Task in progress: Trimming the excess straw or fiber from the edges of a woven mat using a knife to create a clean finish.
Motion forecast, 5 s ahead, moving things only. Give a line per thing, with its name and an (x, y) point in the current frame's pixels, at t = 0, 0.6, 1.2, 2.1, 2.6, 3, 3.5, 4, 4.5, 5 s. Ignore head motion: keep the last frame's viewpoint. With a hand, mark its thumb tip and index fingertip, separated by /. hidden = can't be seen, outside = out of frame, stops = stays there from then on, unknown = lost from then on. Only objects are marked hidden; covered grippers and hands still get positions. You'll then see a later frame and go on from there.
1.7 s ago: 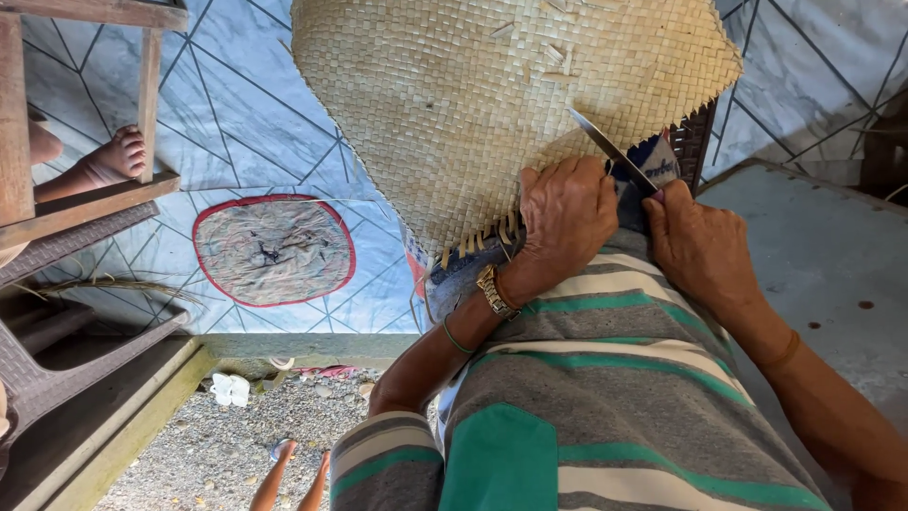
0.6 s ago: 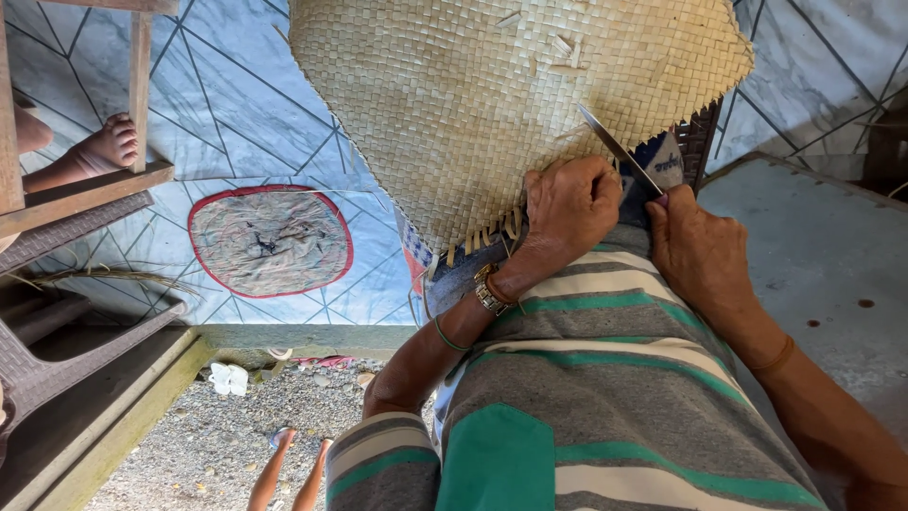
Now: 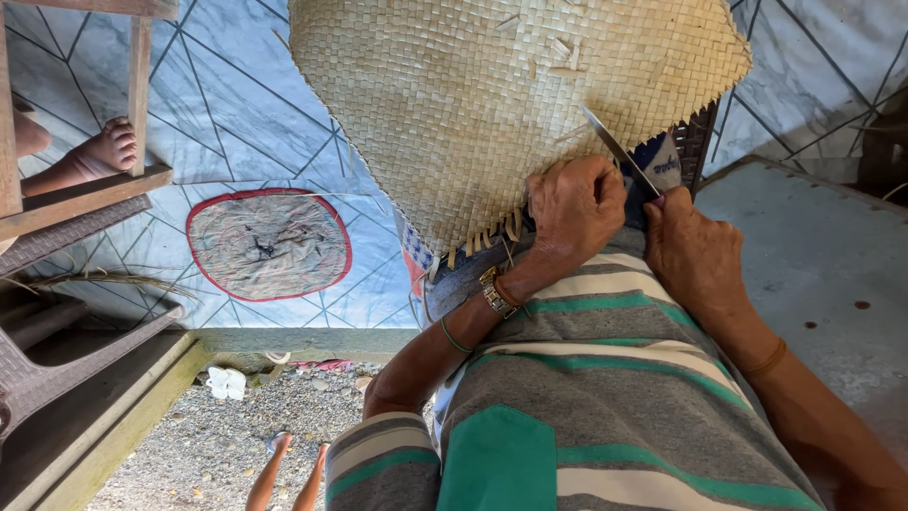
woven straw mat: (506, 60) (507, 44) (507, 56) (504, 52) (508, 54) (508, 56) (506, 55) (496, 35) (484, 20) (467, 23)
purple-handled knife: (637, 170) (644, 162) (637, 165) (643, 169) (633, 171) (632, 175) (630, 183) (625, 181) (667, 173) outside
left hand: (607, 185)/(603, 202) (609, 180)/(601, 145) (616, 156)/(612, 165) (620, 130)/(596, 87) (609, 163)/(606, 166) (595, 155)/(598, 168) (596, 96)/(596, 85) outside (611, 46)/outside (635, 100)/(598, 1)
right hand: (649, 207)/(669, 219) (657, 201)/(677, 218) (651, 203)/(673, 216) (657, 204)/(676, 217) (650, 211)/(670, 220) (645, 211)/(668, 221) (648, 212)/(669, 222) (649, 218)/(673, 228) (683, 211)/(696, 230) (809, 30)/(822, 27)

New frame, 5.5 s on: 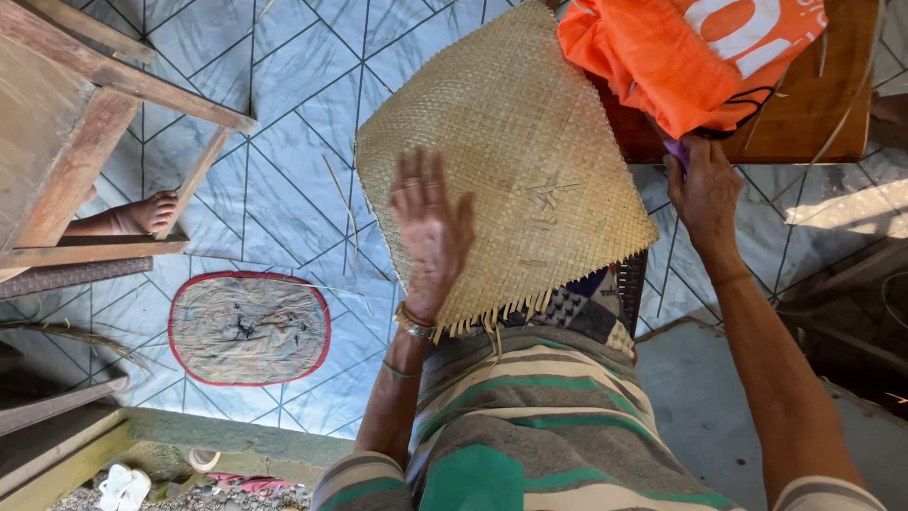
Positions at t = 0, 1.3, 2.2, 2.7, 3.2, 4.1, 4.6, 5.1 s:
woven straw mat: (504, 173) (493, 190) (488, 196) (482, 180) (490, 177) (531, 161) (576, 168) (612, 184)
left hand: (471, 183)/(433, 149) (428, 227)/(414, 211) (412, 239)/(400, 222) (403, 246)/(394, 229) (408, 237)/(402, 223) (447, 204)/(459, 185) (508, 204)/(523, 208) (572, 215)/(588, 223)
right hand: (672, 158)/(687, 149) (494, 292)/(482, 233) (582, 158)/(581, 137) (590, 164)/(599, 153) (637, 179)/(631, 163) (694, 208)/(661, 182) (695, 225)/(665, 200) (703, 230)/(670, 209)

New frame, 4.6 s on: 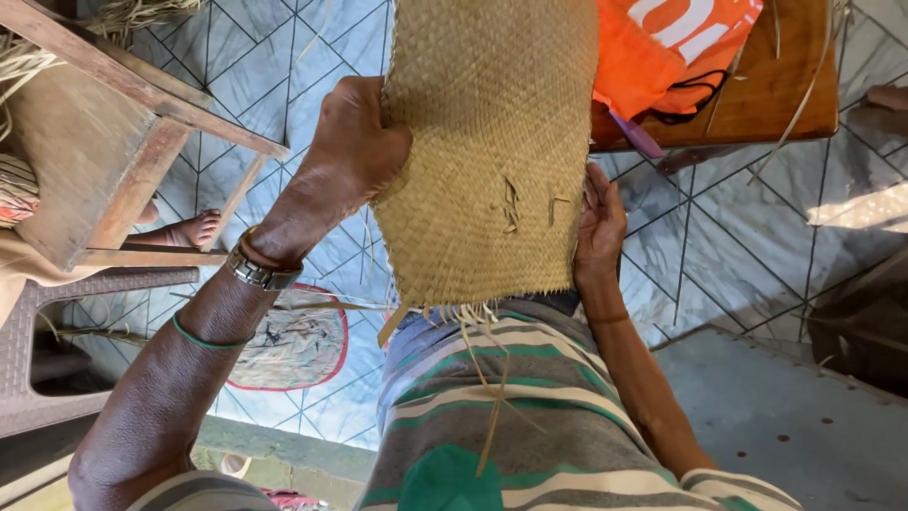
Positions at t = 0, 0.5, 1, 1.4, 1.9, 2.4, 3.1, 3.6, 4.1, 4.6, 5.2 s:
woven straw mat: (485, 131) (510, 139) (505, 121) (521, 116) (503, 129) (451, 130) (431, 157) (459, 190) stops
orange drawstring bag: (670, 48) (670, 48) (670, 48) (670, 48) (670, 48) (670, 48) (670, 48) (670, 48) (670, 48) (659, 18) outside
small pile of straw trimmings: (511, 206) (511, 206) (583, 209) (584, 219) (587, 234) (588, 230) (596, 246) hidden hidden hidden hidden
left hand: (385, 137)/(394, 138) (422, 136)/(433, 141) (407, 106)/(435, 97) (432, 99)/(450, 104) (408, 114)/(431, 71) (368, 137)/(337, 130) (354, 183)/(350, 174) (375, 229)/(345, 215) (504, 80)/(504, 25) outside (677, 4)/outside
right hand: (614, 185)/(592, 167) (623, 190)/(594, 174) (614, 187)/(586, 169) (581, 214)/(580, 185) (608, 201)/(592, 201) (608, 198)/(589, 204) (614, 203)/(589, 227) (635, 198)/(623, 215) (649, 138)/(637, 156) (584, 73)/(579, 97) outside/(711, 17)

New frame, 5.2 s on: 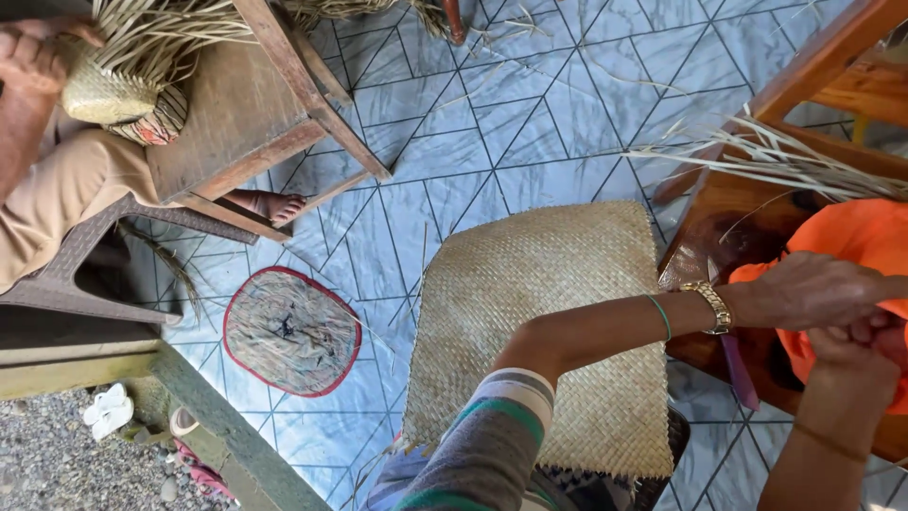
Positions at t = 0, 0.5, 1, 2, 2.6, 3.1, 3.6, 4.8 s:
woven straw mat: (542, 326) (542, 326) (542, 326) (542, 326) (545, 337) (548, 335) (555, 320) (546, 309)
purple-handled knife: (732, 352) (732, 352) (732, 352) (732, 352) (748, 348) (730, 384) (776, 427) (670, 398)
orange drawstring bag: (851, 277) outside (907, 296) (866, 329) (773, 386) stops
left hand: (856, 305)/outside (901, 279)/outside (856, 301)/(819, 232) (754, 259)/(745, 258) (483, 348)/(467, 307) (447, 361)/(418, 319) (449, 346)/(425, 316) (559, 454)/(550, 449)
right hand: (879, 306)/(884, 331) outside outside (762, 392)/(765, 388) (728, 390)/(749, 354) (690, 413)/(691, 405) (722, 443)/(716, 445) (600, 425)/(605, 453)

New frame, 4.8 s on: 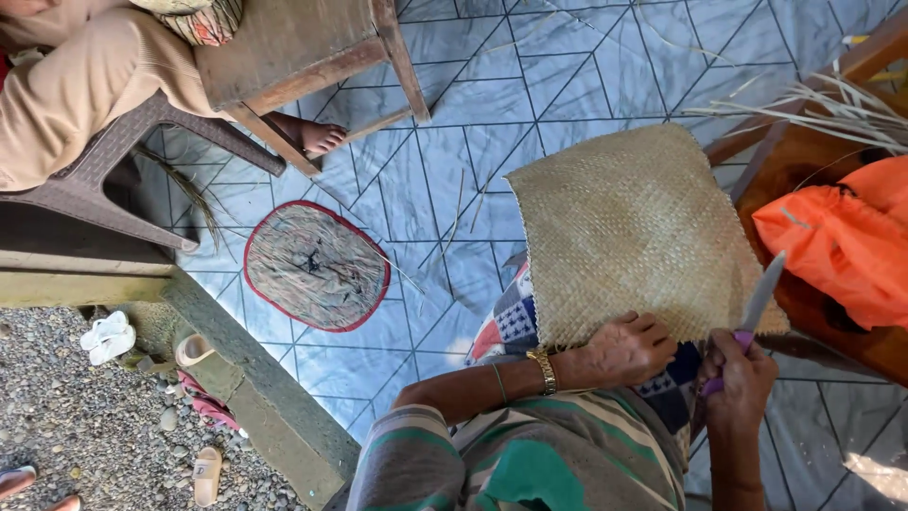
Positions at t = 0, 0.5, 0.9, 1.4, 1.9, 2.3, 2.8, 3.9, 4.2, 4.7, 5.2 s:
woven straw mat: (631, 238) (643, 235) (651, 238) (652, 241) (646, 249) (647, 249) (644, 248) (627, 256) (632, 230) stops
purple-handled knife: (749, 324) (772, 321) (722, 338) (718, 339) (714, 339) (710, 340) (706, 344) (713, 363) (719, 372) (861, 364) outside
orange drawstring bag: (844, 238) (844, 238) (844, 238) (844, 238) (844, 238) (844, 238) (844, 238) (844, 238) (844, 238) outside outside
left hand: (672, 354)/(663, 350) (701, 337)/(696, 342) (707, 330)/(701, 334) (714, 332)/(706, 334) (711, 332)/(706, 333) (704, 322)/(706, 328) (706, 320)/(705, 327) (711, 296)/(712, 299) (803, 287)/(795, 292) (865, 236)/(865, 238) outside/(899, 212)
right hand: (716, 329)/(724, 350) (767, 345)/(778, 340) (728, 365)/(738, 345) (724, 366)/(734, 343) (719, 366)/(728, 341) (716, 370)/(725, 344) (716, 375)/(725, 349) (727, 387)/(716, 385) (728, 392)/(721, 381) (872, 390)/(851, 385) outside

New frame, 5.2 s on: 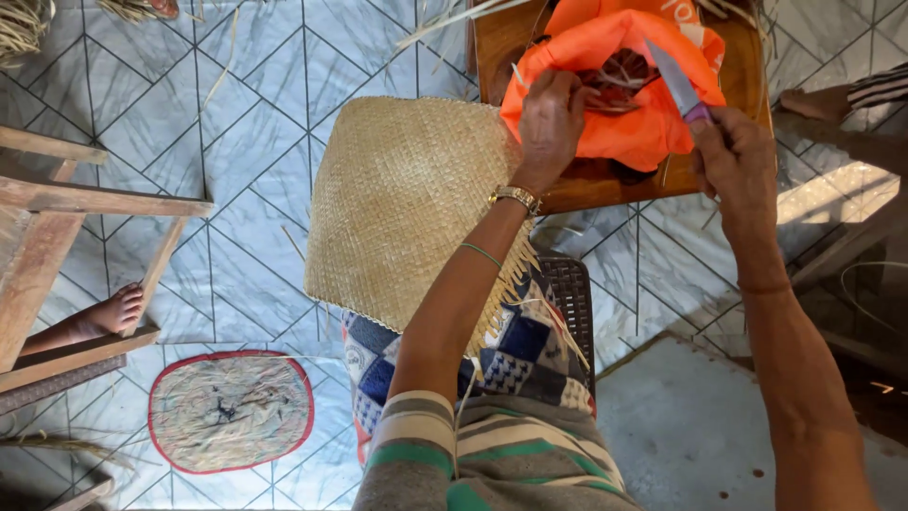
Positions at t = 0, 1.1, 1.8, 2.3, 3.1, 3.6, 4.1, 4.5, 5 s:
woven straw mat: (414, 213) (416, 191) (413, 199) (433, 224) (434, 236) stops
purple-handled knife: (687, 99) (651, 147) (542, 333) (528, 327) (509, 330) (507, 321) (511, 330) stops
orange drawstring bag: (617, 82) (579, 117) (579, 117) (579, 117) (579, 117) hidden hidden hidden hidden
left hand: (587, 88)/(576, 91) (489, 275)/(483, 268) (494, 276)/(499, 268) (480, 336)/(484, 325) (500, 331)/(488, 317) (494, 315)/(495, 315) (474, 328)/(478, 327) (486, 338)/(488, 330) (487, 333)/(495, 328)
right hand: (695, 122)/(690, 136) (662, 170)/(654, 168) (560, 360)/(569, 391) (542, 356)/(545, 332) (527, 360)/(523, 335) (531, 356)/(520, 330) (531, 360)/(525, 334) (528, 362)/(521, 336) (522, 362)/(512, 333)

